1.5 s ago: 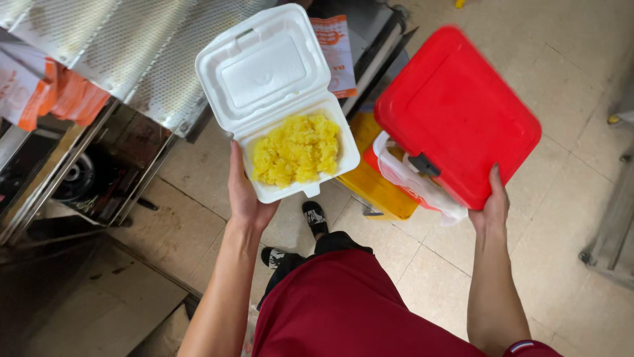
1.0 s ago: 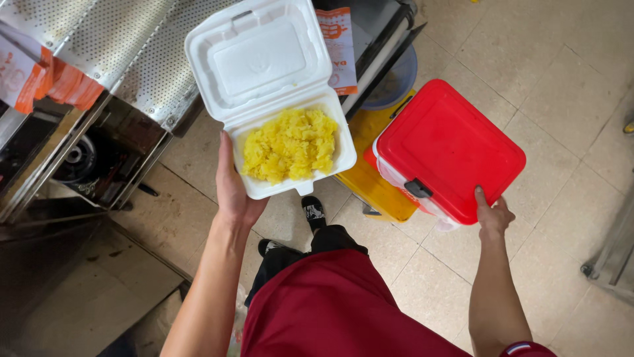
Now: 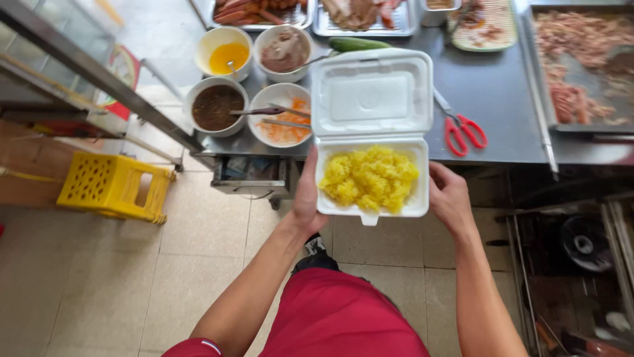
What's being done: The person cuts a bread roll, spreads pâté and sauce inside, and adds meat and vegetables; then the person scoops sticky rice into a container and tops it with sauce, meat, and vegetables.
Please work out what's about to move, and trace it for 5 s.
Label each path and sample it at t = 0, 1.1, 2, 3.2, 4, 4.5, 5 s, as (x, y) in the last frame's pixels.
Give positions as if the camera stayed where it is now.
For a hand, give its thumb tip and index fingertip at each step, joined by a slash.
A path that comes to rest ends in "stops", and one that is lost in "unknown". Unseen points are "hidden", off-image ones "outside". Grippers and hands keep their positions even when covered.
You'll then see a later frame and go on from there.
white foam clamshell box with sticky rice: (371, 137) (213, 93) (204, 85) (218, 34) (211, 44) (223, 63) (365, 22)
metal pâté spoon: (315, 60) (277, 23) (284, 20) outside (263, 58) (297, 39) hidden
left hand: (315, 148)/(352, 143) (190, 134)/(204, 117) (187, 122)/(199, 109) (213, 79)/(222, 67) (200, 83)/(215, 70) (200, 105)/(217, 89) (321, 38)/(343, 38)
right hand: (425, 172)/(421, 162) (289, 61)/(284, 61) (309, 32)/(302, 41) (326, 1)/(318, 6) (313, 83)/(300, 73) (311, 47)/(308, 48) (480, 51)/(478, 44)

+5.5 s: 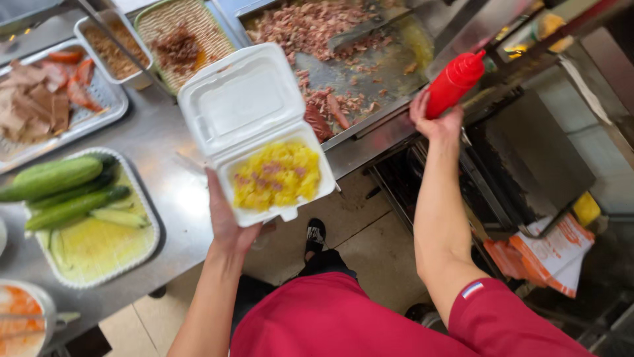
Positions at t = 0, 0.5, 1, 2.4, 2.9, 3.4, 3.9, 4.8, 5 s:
white foam clamshell box with sticky rice: (258, 140) (282, 130) (279, 137) (126, 181) (166, 185) (209, 179) stops
red squeeze bottle: (454, 84) (343, 169) (355, 186) (439, 107) (376, 158) stops
red-handled scissors: (193, 167) (193, 167) (193, 167) (193, 167) (232, 229) (272, 190) (219, 220) (147, 262) (150, 259)
cucumber strip: (119, 218) (119, 218) (119, 218) (119, 218) (119, 218) (119, 218) (87, 237) (64, 264) (5, 292)
left hand: (208, 170)/(245, 148) (235, 161)/(273, 145) (230, 170)/(266, 152) (82, 228)/(121, 188) (124, 230)/(164, 198) (166, 217)/(169, 222) (131, 232)/(124, 232) (123, 255)/(125, 256) (85, 267)/(86, 266)
right hand: (457, 90)/(420, 92) (361, 173)/(389, 121) (371, 181)/(398, 148) (440, 117)/(399, 124) (252, 226)/(246, 203) (285, 211)/(289, 190) (243, 236)/(241, 205) (168, 263)/(170, 252) (167, 259)/(172, 260)

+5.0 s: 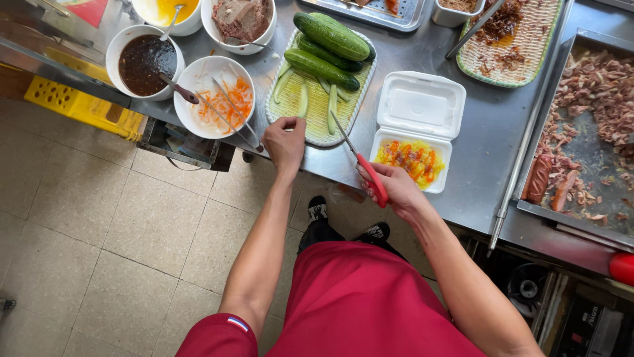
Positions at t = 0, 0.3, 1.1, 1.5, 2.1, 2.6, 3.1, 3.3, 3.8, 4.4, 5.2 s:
white foam clamshell box with sticky rice: (416, 132) (416, 132) (416, 132) (416, 132) (405, 125) (218, 149) (137, 163) (141, 144) (147, 127) (161, 107) (231, 69)
red-handled scissors: (359, 159) (389, 176) (440, 224) (497, 211) (472, 169) stops
cucumber strip: (303, 101) (342, 108) (474, 181) (466, 175) (466, 175) (190, 241) (51, 248) (55, 218) (67, 195) (83, 178) (168, 127)
metal tongs: (233, 115) (233, 115) (233, 115) (233, 115) (233, 115) (311, 141) (235, 93) (240, 108) (248, 93) (198, 123) (290, 112)
bunch of pickled carrot and radish shreds: hidden hidden hidden hidden hidden hidden hidden (230, 114) (220, 106) (157, 137) (252, 108)
left hand: (303, 120)/(299, 119) (325, 133)/(325, 127) (390, 171)/(391, 176) (385, 154)/(376, 163) (362, 136)/(378, 140) (191, 197)/(220, 166) (114, 211)/(140, 177) (118, 188)/(144, 157) (122, 173)/(153, 142) (135, 152)/(165, 121) (190, 107)/(234, 87)
right hand: (361, 168)/(355, 170) (398, 181)/(375, 184) (446, 236)/(422, 237) (478, 225)/(495, 214) (495, 176)/(500, 170) (306, 143)/(306, 129) (257, 103)/(267, 90) (266, 104)/(279, 92) (277, 94)/(278, 78) (256, 124)/(249, 102) (348, 132)/(349, 95)

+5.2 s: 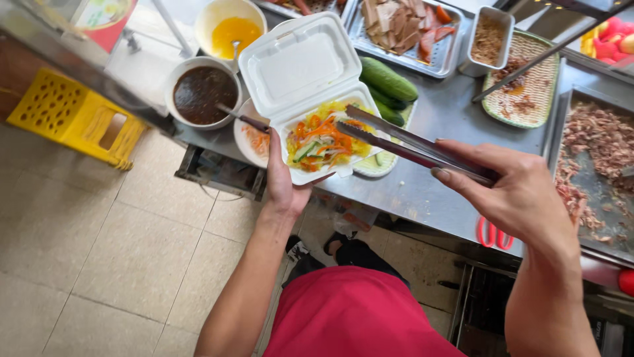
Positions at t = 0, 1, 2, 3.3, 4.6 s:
white foam clamshell box with sticky rice: (312, 99) (350, 42) (249, 62) (411, 100) (473, 153)
cucumber strip: (307, 151) (384, 37) (255, 31) (399, 106) hidden
metal tongs: (416, 149) (486, 29) (344, 1) (525, 97) (534, 201)
bunch of pickled carrot and radish shreds: (319, 137) (358, 79) (279, 96) (415, 142) (464, 188)
slice of pork roll: hidden (421, 13) (259, 87) (399, 129) (460, 176)
pink sausage strips: hidden hidden outside (490, 51) (476, 169)
left hand: (270, 130)/(307, 116) (317, 62)/(341, 54) (217, 95)/(237, 78) (363, 104)/(388, 107) (471, 161)/(468, 159)
right hand: (447, 172)/(448, 138) (494, 63)/(497, 45) (350, 14)/(352, 1) (533, 125)/(537, 115) (540, 222)/(532, 206)

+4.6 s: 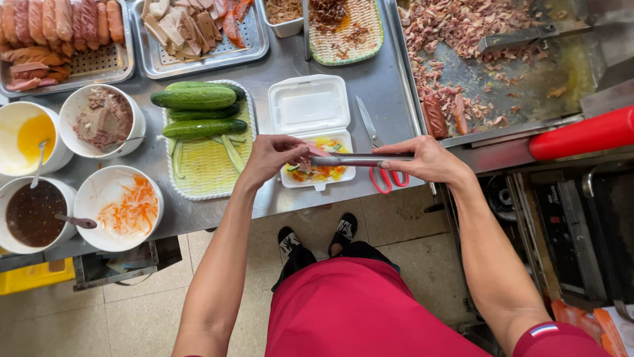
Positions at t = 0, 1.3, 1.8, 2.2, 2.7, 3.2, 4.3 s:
white foam clamshell box with sticky rice: (312, 131) (312, 131) (312, 131) (312, 131) (316, 127) (309, 123) (381, 84)
red-handled scissors: (379, 149) (350, 212) (336, 214) (326, 213) (349, 150) (361, 145) (251, 136)
metal tongs: (362, 159) (390, 116) (390, 116) (390, 116) (390, 116) (390, 116) (508, 58)
slice of pork roll: (304, 164) (304, 164) (304, 164) (308, 157) (312, 150) (299, 145) (382, 104)
pink sausage strips: (312, 151) (315, 144) (308, 147) (318, 152) (325, 148) (314, 146) (385, 105)
left hand: (302, 147)/(305, 143) (295, 146)/(298, 145) (295, 147)/(297, 147) (308, 150)/(301, 145) (285, 147)/(290, 159) (268, 137)/(294, 136) (350, 101)/(369, 97)
right hand: (387, 167)/(379, 153) (364, 225)/(351, 220) (351, 218)/(334, 223) (339, 213)/(330, 218) (353, 152)/(360, 140) (368, 163)/(384, 148) (500, 91)/(502, 77)

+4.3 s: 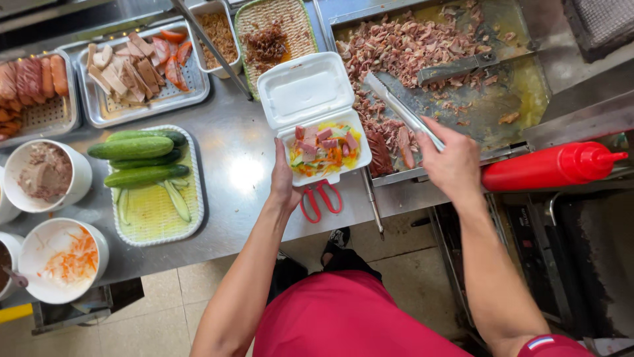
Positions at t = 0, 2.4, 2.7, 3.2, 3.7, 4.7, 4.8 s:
white foam clamshell box with sticky rice: (314, 119) outside outside (8, 157) (8, 166) outside outside
metal tongs: (404, 112) hidden outside outside (17, 185) (219, 162) (226, 169)
slice of pork roll: (310, 142) outside (6, 163) hidden hidden hidden hidden
pink sausage strips: (317, 141) (19, 148) (35, 149) (38, 173) (41, 179) outside outside
clump of shredded meat: (369, 77) (6, 170) (30, 164) hidden hidden hidden hidden
clump of pale meat floss: hidden hidden outside (23, 198) (75, 187) (6, 288) outside
left hand: (278, 139)/(304, 132) outside/(4, 147) outside/(27, 149) outside/(44, 167) (4, 216)/(46, 181) outside outside
right hand: (421, 133)/(425, 117) outside (27, 72)/(21, 43) (109, 176)/(99, 141) (127, 173)/(115, 140) (256, 168)/(266, 153) (263, 177)/(269, 160)

